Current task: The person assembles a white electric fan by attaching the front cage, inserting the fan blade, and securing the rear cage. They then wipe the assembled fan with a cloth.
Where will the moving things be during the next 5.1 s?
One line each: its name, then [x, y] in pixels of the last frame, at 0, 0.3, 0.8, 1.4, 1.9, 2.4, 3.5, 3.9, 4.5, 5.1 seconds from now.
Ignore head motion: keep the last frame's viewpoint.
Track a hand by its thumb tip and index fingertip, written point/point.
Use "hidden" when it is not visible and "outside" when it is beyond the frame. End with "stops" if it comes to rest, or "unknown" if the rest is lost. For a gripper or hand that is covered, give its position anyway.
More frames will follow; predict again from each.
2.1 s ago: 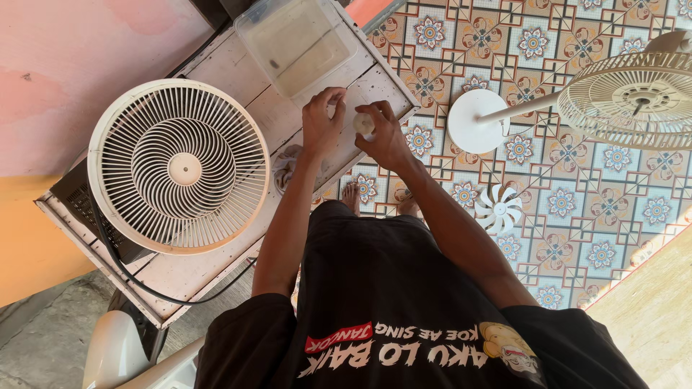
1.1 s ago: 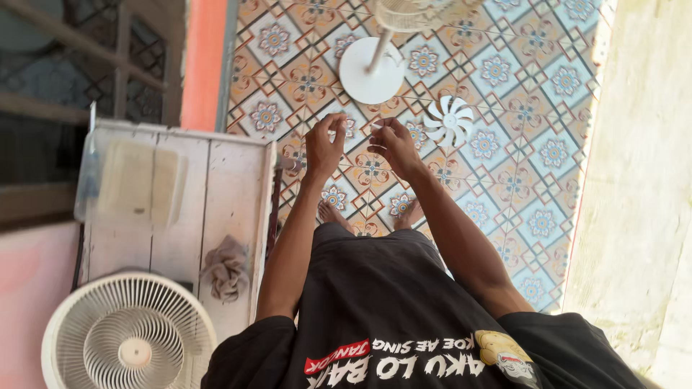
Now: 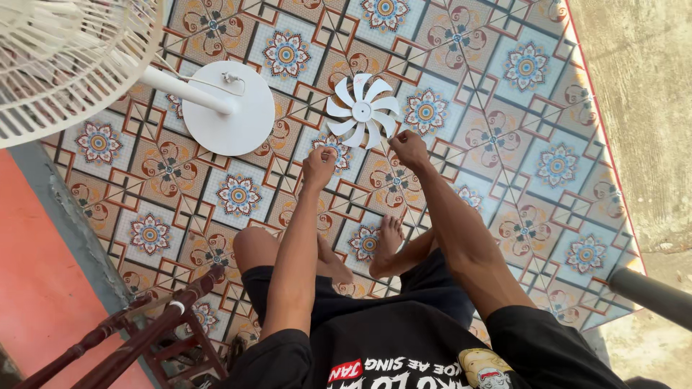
white fan blade: [362, 111] [362, 111] [340, 112] [328, 62] [325, 66] [324, 64] [334, 86] [310, 67] [311, 75] [326, 95]
white pedestal fan with rear cage: [59, 49] [59, 49] [59, 49] [59, 49] [59, 49] [59, 49] [59, 49] [59, 49] [59, 49] [293, 54]
left hand: [335, 155]/[334, 155] [316, 180]/[315, 177] [316, 164]/[304, 141] [321, 98]/[316, 66] [312, 80]/[313, 74] [301, 92]/[310, 70] [306, 80]/[294, 55] [286, 62]/[286, 62] [311, 102]/[308, 96] [279, 70]/[267, 56]
right hand: [391, 140]/[397, 142] [375, 161]/[390, 152] [352, 140]/[356, 144] [345, 84]/[344, 87] [346, 74]/[343, 77] [347, 71]/[342, 69] [351, 75]/[350, 69] [334, 21]/[342, 5] [317, 92]/[315, 84] [330, 102]/[324, 102]

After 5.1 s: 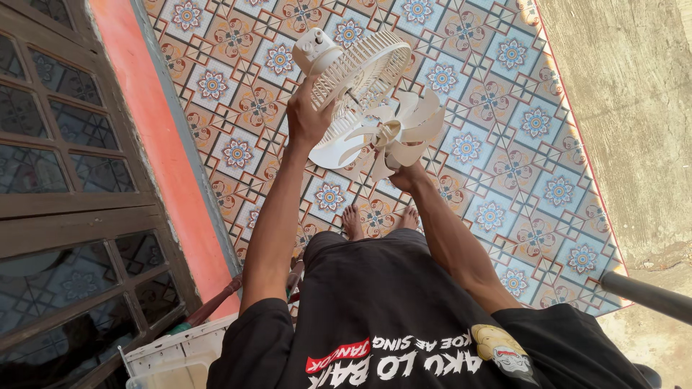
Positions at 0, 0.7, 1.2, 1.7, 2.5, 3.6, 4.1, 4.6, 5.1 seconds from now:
white fan blade: [389, 133] [415, 136] [419, 126] [407, 123] [365, 129] [321, 162] stops
small white blade cap: [396, 157] [410, 165] [411, 162] [410, 160] hidden [405, 151] [394, 137] [382, 124] [340, 134]
white pedestal fan with rear cage: [355, 76] [401, 92] [400, 99] [392, 102] [355, 111] [349, 126] [350, 131] [335, 132] [290, 158]
left hand: [334, 97]/[320, 76] [372, 109]/[364, 88] [374, 119]/[362, 102] [382, 124]/[363, 107] [354, 139]/[335, 110] [360, 148]/[333, 124] [366, 150]/[339, 136] [356, 149]/[331, 140] [319, 168]/[292, 165]
right hand: [394, 142]/[385, 141] [421, 142]/[402, 143] [415, 138]/[413, 132] [409, 140]/[414, 134] [365, 138]/[392, 117] [401, 134]/[397, 137] [396, 120]/[389, 126] [373, 118]/[375, 121] [334, 135]/[339, 133]

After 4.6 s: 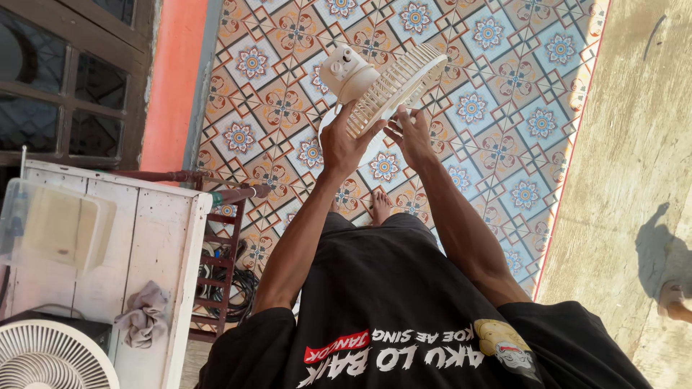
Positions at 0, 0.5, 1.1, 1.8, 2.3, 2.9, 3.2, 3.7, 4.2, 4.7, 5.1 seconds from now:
small white blade cap: [407, 121] [365, 109] [366, 117] [366, 123] [364, 120] [366, 118] [367, 116] [364, 117] stops
white pedestal fan with rear cage: [389, 88] [339, 87] [344, 91] [352, 93] [352, 91] [352, 90] [351, 91] [344, 99] stops
left hand: [384, 123]/[365, 103] [341, 121]/[317, 106] [346, 123]/[319, 107] [332, 141]/[317, 112] [335, 143]/[319, 112] [336, 143]/[318, 111] [337, 137]/[312, 106] [345, 151]/[336, 148] [340, 156]/[324, 145] [334, 144]/[326, 133] [331, 145]/[325, 131]
right hand: [402, 110]/[400, 116] [361, 106]/[364, 108] [360, 130]/[370, 109] [366, 120]/[372, 116] [359, 130]/[368, 113] [375, 109]/[371, 114] [363, 123]/[374, 109] [364, 121]/[373, 107] [361, 125]/[370, 109] [363, 123]/[372, 110] [359, 127]/[364, 116]

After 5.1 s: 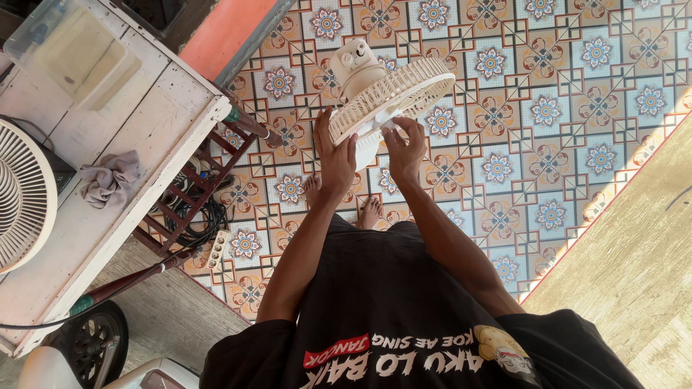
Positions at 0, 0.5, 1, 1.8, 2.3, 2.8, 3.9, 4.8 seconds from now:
left hand: [353, 134]/[353, 119] [354, 136]/[351, 119] [353, 136]/[351, 121] [353, 136]/[352, 119] [353, 136]/[352, 120] [351, 137]/[352, 122] [367, 141]/[374, 125] [364, 141]/[366, 127]
right hand: [384, 130]/[393, 122] [399, 126]/[407, 120] [396, 127]/[402, 123] [396, 142]/[389, 133] [412, 132]/[407, 131] [403, 116]/[380, 134] [408, 104]/[393, 125] [407, 113]/[392, 136]

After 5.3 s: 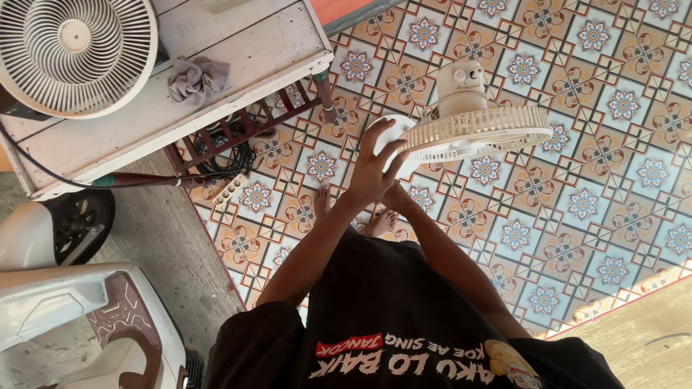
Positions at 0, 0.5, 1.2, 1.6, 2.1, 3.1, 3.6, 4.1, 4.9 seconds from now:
gray cloth: [198, 80] [198, 80] [315, 90] [426, 157] [522, 136] [458, 126] [526, 108] [460, 125] [494, 70]
white pedestal fan with rear cage: [472, 128] [472, 128] [472, 128] [472, 128] [472, 128] [467, 89] [458, 89] [463, 91] [461, 78]
left hand: [405, 156]/[403, 144] [221, 99]/[192, 73] [333, 73]/[337, 72] [414, 131]/[417, 120] [430, 138]/[414, 122] [410, 121]/[413, 126] [405, 119]/[409, 125] [407, 112]/[408, 115] [434, 106]/[442, 82]
right hand: [365, 175]/[366, 174] [323, 121]/[325, 129] [340, 96]/[351, 69] [448, 157]/[448, 149] [504, 141]/[516, 140] [448, 130]/[444, 129] [494, 119]/[493, 115] [446, 152]/[445, 135] [454, 104]/[463, 82]

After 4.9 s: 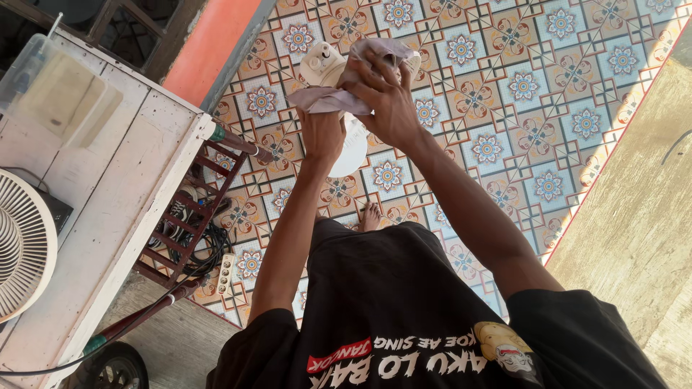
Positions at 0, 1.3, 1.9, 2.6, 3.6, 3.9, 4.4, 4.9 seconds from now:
gray cloth: [351, 81] [395, 68] [430, 128] [323, 148] [182, 135] [191, 154] [246, 164] [349, 152]
round white front fan grille: [18, 245] [18, 245] [18, 245] [18, 245] [18, 245] outside [86, 120] [277, 106]
white pedestal fan with rear cage: [344, 84] [362, 98] [372, 95] stops
left hand: [342, 112]/[335, 89] [338, 126]/[334, 101] [348, 121]/[322, 93] [298, 170]/[304, 171] [121, 237]/[127, 233] [116, 239]/[103, 232] [162, 191]/[160, 189] [256, 148]/[262, 136]
right hand: [352, 108]/[347, 87] [422, 73]/[418, 55] [450, 121]/[445, 117] [318, 143]/[315, 132] [177, 131]/[191, 119] [184, 139]/[187, 133] [229, 140]/[239, 124] [343, 156]/[351, 133]

